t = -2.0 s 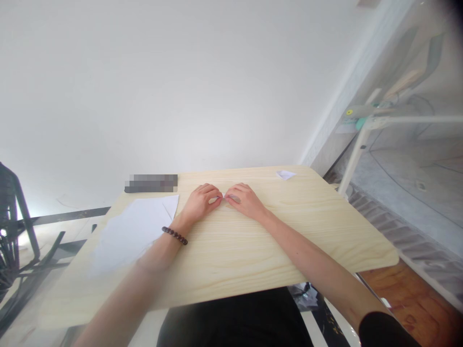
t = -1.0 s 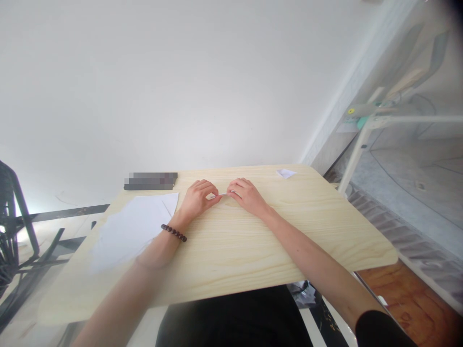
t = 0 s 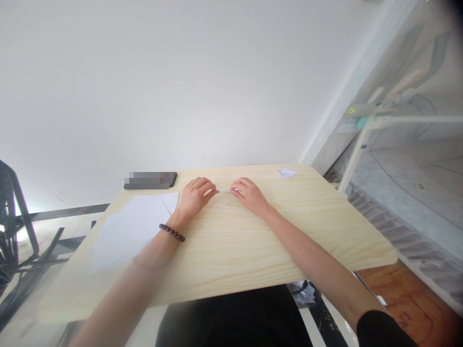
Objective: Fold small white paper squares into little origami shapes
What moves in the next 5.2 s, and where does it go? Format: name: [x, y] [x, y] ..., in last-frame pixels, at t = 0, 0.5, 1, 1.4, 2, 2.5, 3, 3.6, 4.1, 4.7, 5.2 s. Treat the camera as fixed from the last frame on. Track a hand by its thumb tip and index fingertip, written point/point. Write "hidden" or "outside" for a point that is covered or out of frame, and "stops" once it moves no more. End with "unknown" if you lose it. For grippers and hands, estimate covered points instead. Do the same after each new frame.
left hand: [218, 192]/[215, 190] [219, 195]/[220, 191] [217, 191]/[217, 191] [215, 191]/[217, 190] [218, 198]/[217, 190] [218, 198]/[219, 183] [218, 198]/[221, 189] [219, 197]/[223, 193] [219, 197]/[223, 198] [217, 190]/[215, 186] [221, 192]/[220, 189]

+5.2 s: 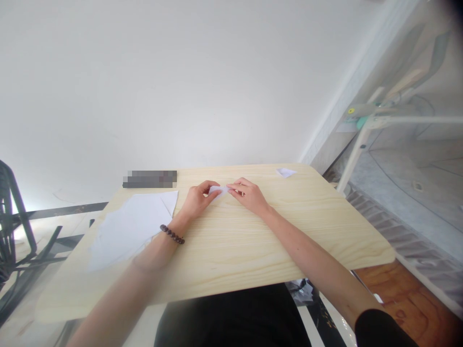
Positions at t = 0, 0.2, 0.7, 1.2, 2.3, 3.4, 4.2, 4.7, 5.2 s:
white folded paper triangle: [220, 189] [221, 190] [225, 186] [222, 188] [216, 203] [215, 207] stops
left hand: [220, 191]/[219, 188] [221, 192]/[221, 189] [216, 191]/[222, 185] [219, 192]/[221, 185] [221, 191]/[222, 195] [224, 195]/[224, 199] stops
right hand: [232, 192]/[226, 187] [231, 192]/[227, 191] [234, 188]/[231, 188] [232, 191]/[227, 188] [231, 193]/[225, 191] [230, 196]/[232, 201] [233, 195]/[234, 204] stops

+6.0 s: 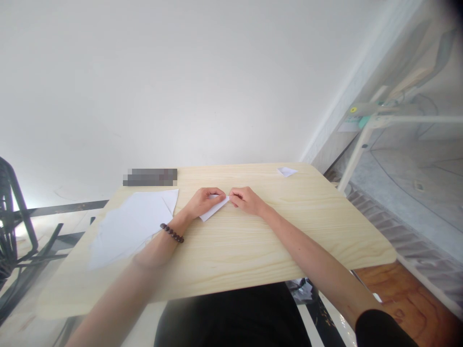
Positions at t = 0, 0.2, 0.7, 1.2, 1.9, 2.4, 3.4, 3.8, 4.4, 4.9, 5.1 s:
white folded paper triangle: [215, 208] [215, 208] [214, 209] [215, 209] [214, 209] [219, 201] [225, 191] [227, 186] [233, 186] [228, 188] [229, 189]
left hand: [225, 196]/[226, 200] [225, 197]/[226, 201] [226, 198]/[226, 201] [226, 198]/[226, 202] [226, 198]/[226, 202] [225, 195]/[225, 191] [224, 195]/[224, 184] [223, 195]/[221, 190] [222, 190]/[221, 190] [220, 189]/[218, 188] [220, 190]/[216, 189]
right hand: [233, 198]/[234, 204] [233, 198]/[234, 205] [230, 200]/[230, 204] [234, 199]/[230, 204] [231, 201]/[231, 205] [235, 193]/[234, 199] [234, 188]/[231, 191] [234, 187]/[233, 187] [234, 191]/[235, 186] [233, 192]/[233, 188] [233, 193]/[231, 190]

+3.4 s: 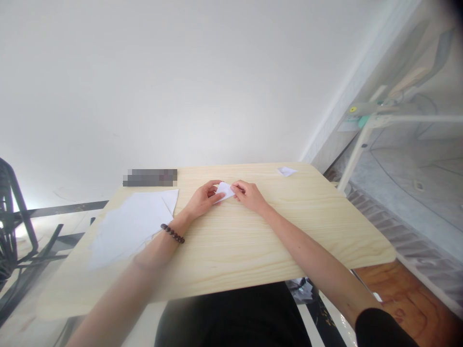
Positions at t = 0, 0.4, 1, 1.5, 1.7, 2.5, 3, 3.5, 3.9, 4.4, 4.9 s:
left hand: [224, 195]/[224, 184] [223, 195]/[221, 190] [221, 190]/[221, 190] [220, 189]/[217, 188] [219, 190]/[216, 189] [219, 187]/[221, 190] [222, 191]/[221, 190] [222, 195]/[224, 196] stops

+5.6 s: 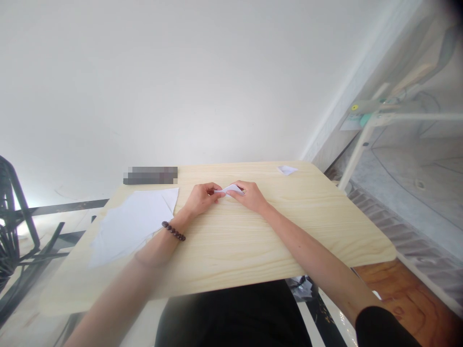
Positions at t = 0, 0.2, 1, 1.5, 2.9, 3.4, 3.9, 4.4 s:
right hand: [230, 193]/[229, 192] [231, 191]/[229, 190] [232, 189]/[231, 188] [232, 189]/[232, 189] [239, 180]/[234, 188] [239, 181]/[235, 189] [236, 184]/[233, 190] [234, 186]/[232, 194]

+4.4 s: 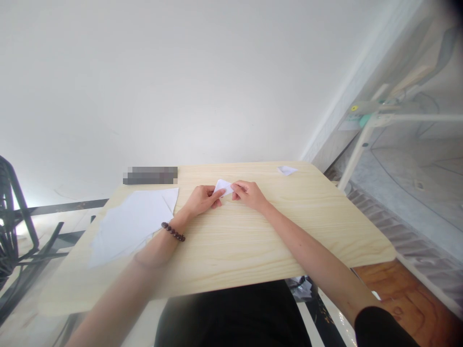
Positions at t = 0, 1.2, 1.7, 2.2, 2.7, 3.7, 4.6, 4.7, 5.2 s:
left hand: [225, 192]/[222, 203] [223, 191]/[225, 198] [223, 190]/[224, 198] [224, 192]/[224, 200] [218, 184]/[221, 188] [220, 188]/[220, 190] [221, 188]/[219, 191] [220, 188]/[220, 191] [224, 193]/[221, 201]
right hand: [234, 186]/[232, 194] [238, 182]/[236, 191] [237, 184]/[237, 194] [233, 188]/[233, 197] [231, 197]/[230, 192] [231, 194]/[229, 196] [232, 195]/[229, 197] [232, 195]/[229, 197] [233, 191]/[230, 197]

